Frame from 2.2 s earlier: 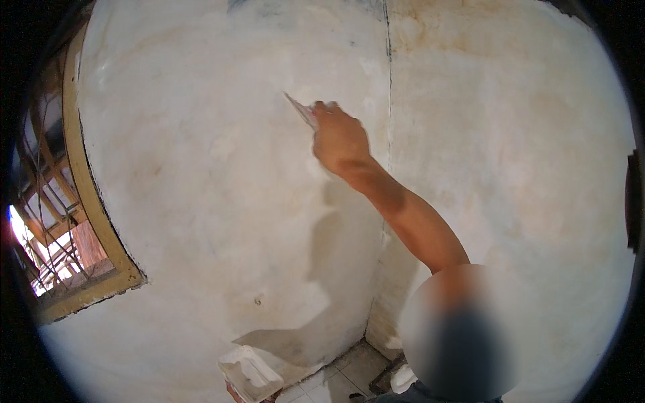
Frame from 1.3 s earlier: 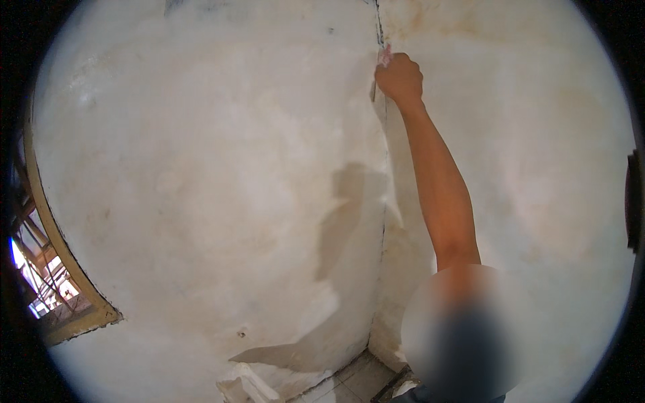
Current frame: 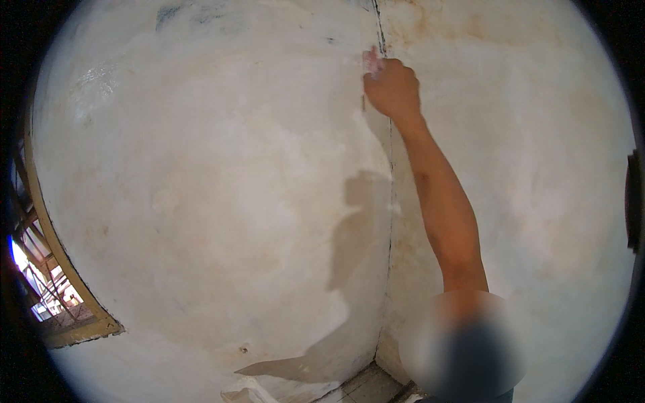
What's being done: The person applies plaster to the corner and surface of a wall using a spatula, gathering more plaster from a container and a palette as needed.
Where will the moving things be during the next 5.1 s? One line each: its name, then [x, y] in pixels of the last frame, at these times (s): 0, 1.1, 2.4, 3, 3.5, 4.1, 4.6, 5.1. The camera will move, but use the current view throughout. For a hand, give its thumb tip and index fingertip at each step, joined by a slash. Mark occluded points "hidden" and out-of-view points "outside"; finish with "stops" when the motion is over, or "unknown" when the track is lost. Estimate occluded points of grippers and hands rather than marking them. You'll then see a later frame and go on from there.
red plaster spatula: [372, 62] [386, 66] [360, 205] [384, 178] [303, 173] [334, 242] [297, 149] [266, 148]
white rectangular plaster container: [248, 394] [246, 395] outside outside outside stops
left hand: outside/[252, 402] outside/[254, 401] outside outside outside outside outside outside
right hand: [371, 77]/[379, 72] [397, 75]/[401, 77] [381, 215]/[375, 207] [397, 202]/[398, 196] [320, 193]/[317, 177] [350, 243]/[339, 231] [300, 174]/[306, 168] [288, 193]/[278, 186]

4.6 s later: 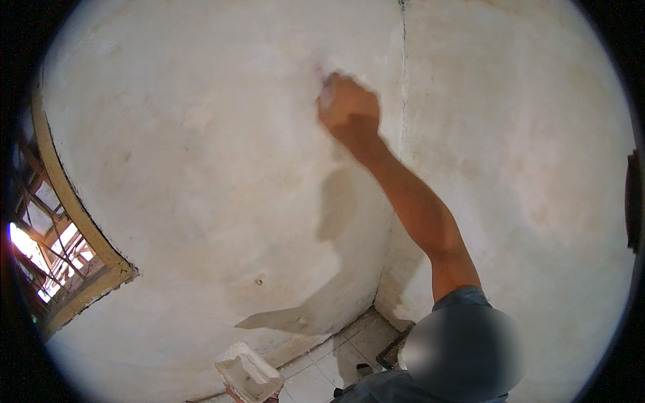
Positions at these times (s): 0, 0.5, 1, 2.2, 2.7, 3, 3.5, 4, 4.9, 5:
red plaster spatula: [324, 77] [297, 73] [351, 28] [409, 324] [339, 332] [301, 344] [295, 354] [296, 351] [314, 322] [308, 300]
white rectangular plaster container: [249, 374] [250, 372] [252, 376] [267, 379] [269, 370] [269, 366] [274, 364] [271, 363] [276, 349] [276, 352]
left hand: [263, 386]/[233, 366] [232, 384]/[238, 364] [248, 393]/[233, 373] [238, 383]/[258, 366] [244, 376]/[259, 358] [244, 371]/[260, 351] [253, 367]/[272, 348] [251, 365]/[271, 349] [258, 349]/[275, 336] [258, 355]/[272, 342]
right hand: [326, 99]/[332, 94] [316, 114]/[307, 107] [359, 49]/[360, 44] [416, 331]/[416, 327] [354, 336]/[351, 330] [309, 341]/[313, 341] [298, 349]/[308, 347] [301, 345]/[310, 347] [329, 323]/[318, 311] [327, 305]/[316, 290]

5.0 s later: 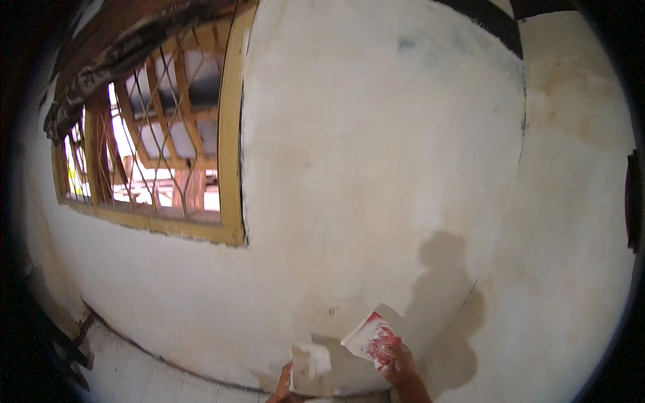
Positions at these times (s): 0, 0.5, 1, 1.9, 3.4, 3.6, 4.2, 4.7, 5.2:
red plaster spatula: [371, 340] [454, 127] outside outside outside [314, 1] outside outside hidden
white rectangular plaster container: [310, 369] hidden hidden hidden hidden hidden hidden [225, 344] [220, 346]
left hand: [294, 363]/[312, 360] [264, 366]/[288, 362] [235, 355]/[261, 355] [258, 372]/[242, 350] [214, 363]/[227, 355] [213, 365]/[222, 354] [207, 360]/[227, 357] [209, 361]/[229, 359] [210, 363]/[223, 358]
right hand: [384, 349]/[379, 336] [471, 141]/[470, 129] [408, 11]/[409, 4] outside outside outside outside outside outside

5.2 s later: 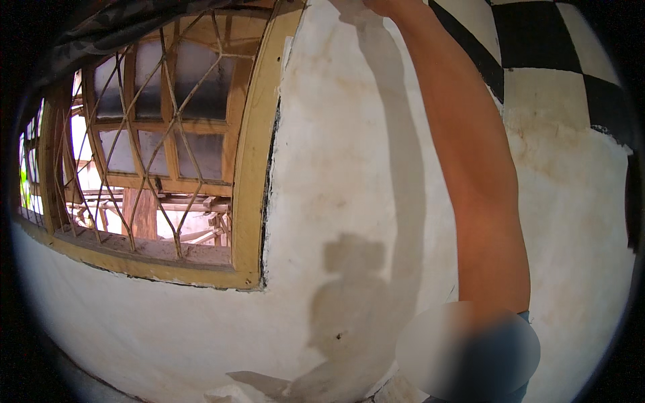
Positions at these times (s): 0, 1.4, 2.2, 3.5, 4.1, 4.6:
red plaster spatula: hidden hidden [368, 120] [411, 81] [424, 97] [435, 112]
white rectangular plaster container: [228, 395] hidden hidden hidden [265, 378] [279, 383]
left hand: outside [232, 402]/[245, 397] [234, 400]/[245, 397] [247, 398]/[258, 394] [258, 396]/[271, 390] [268, 399]/[284, 390]
right hand: outside [383, 23]/[386, 20] [397, 119]/[383, 108] [435, 97]/[431, 93] [455, 62]/[454, 61] [439, 131]/[434, 124]

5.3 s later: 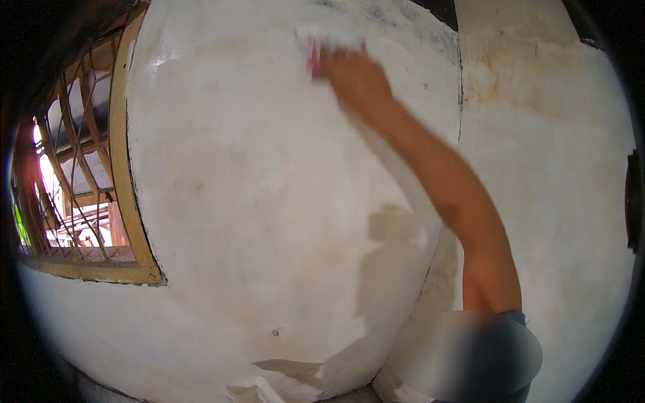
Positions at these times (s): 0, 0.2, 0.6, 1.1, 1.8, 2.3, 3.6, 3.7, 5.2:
red plaster spatula: [329, 52] [337, 238] [337, 236] [306, 57] outside outside outside outside [212, 291]
white rectangular plaster container: [254, 393] [260, 402] outside outside outside outside outside outside outside
left hand: outside/[254, 395] outside/[254, 402] outside outside outside outside outside outside outside
right hand: [341, 75]/[332, 63] [348, 259]/[334, 246] [351, 262]/[339, 246] [304, 93]/[295, 72] outside/[333, 402] outside outside outside [218, 314]/[205, 302]

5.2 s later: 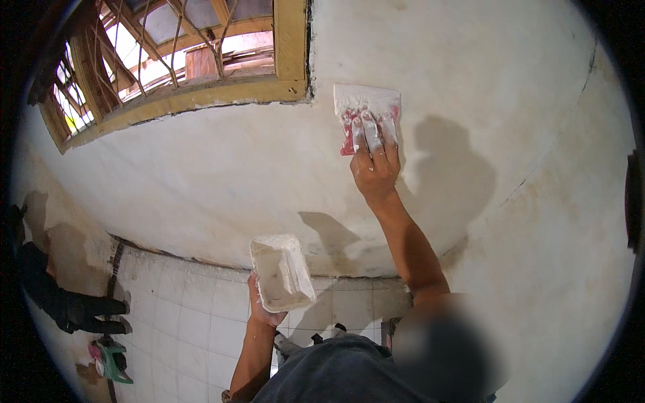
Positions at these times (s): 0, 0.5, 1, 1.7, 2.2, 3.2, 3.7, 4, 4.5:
red plaster spatula: [367, 115] [370, 152] [358, 86] [347, 111] [344, 91] [346, 93] [342, 141] [341, 172] [349, 116]
white rectangular plaster container: [281, 273] [246, 256] [248, 253] [249, 254] [253, 259] [249, 261] [241, 258] [233, 256] [244, 253]
left hand: [250, 272]/[279, 259] [225, 257]/[245, 241] [220, 243]/[247, 238] [221, 247]/[247, 238] [224, 257]/[249, 246] [219, 254]/[246, 245] [212, 250]/[239, 242] [239, 271]/[228, 237] [215, 244]/[241, 236]
right hand: [362, 142]/[357, 124] [372, 170]/[367, 154] [360, 111]/[348, 90] [353, 150]/[345, 133] [367, 118]/[351, 109] [354, 117]/[336, 99] [346, 166]/[333, 149] [340, 190]/[333, 175] [343, 132]/[340, 119]

